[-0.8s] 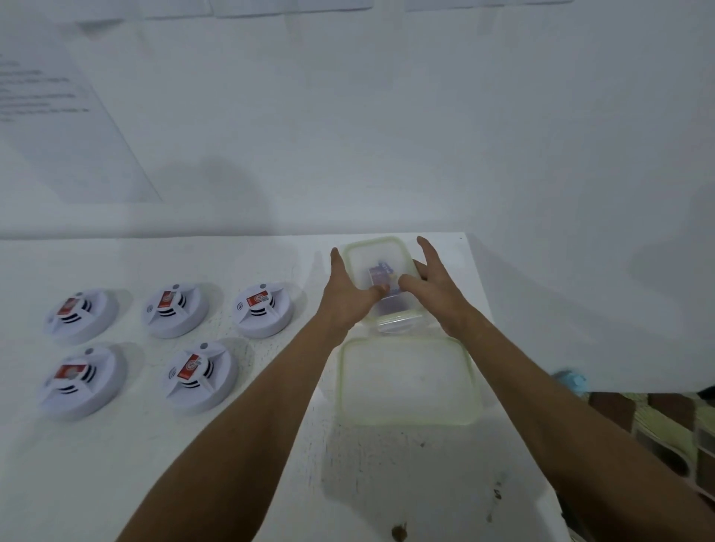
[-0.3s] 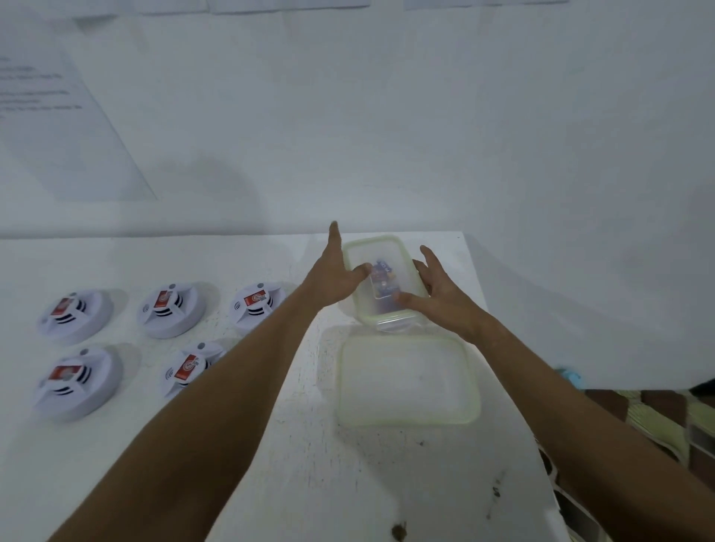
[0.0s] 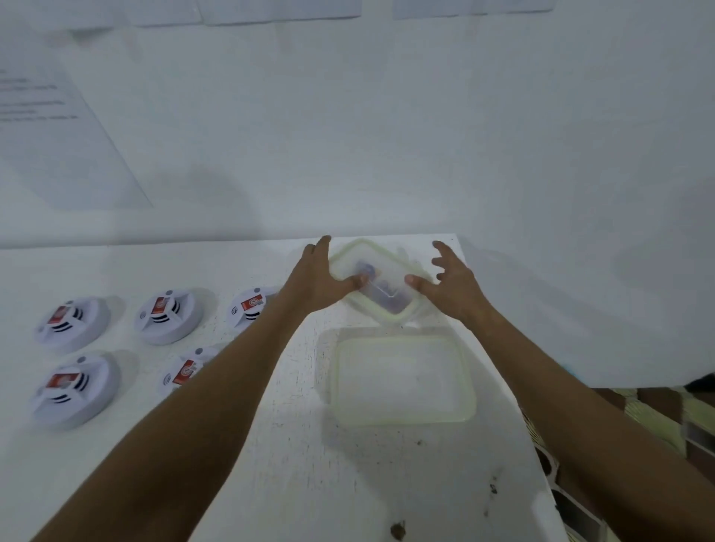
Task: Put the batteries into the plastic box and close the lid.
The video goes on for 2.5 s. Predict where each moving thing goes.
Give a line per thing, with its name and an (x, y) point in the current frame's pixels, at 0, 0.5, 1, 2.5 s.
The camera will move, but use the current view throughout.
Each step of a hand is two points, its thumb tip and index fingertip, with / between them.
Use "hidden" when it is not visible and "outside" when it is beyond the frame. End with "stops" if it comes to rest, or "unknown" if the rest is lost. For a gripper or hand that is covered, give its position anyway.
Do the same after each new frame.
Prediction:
small clear plastic box with green-rimmed lid, containing batteries: (380, 280) (388, 283) (386, 286) (371, 291)
left hand: (370, 274)/(326, 235) (384, 287)/(327, 247) (376, 286)/(324, 254) (294, 413)/(295, 349)
right hand: (404, 276)/(433, 241) (409, 282)/(438, 243) (411, 286)/(444, 251) (363, 392)/(402, 322)

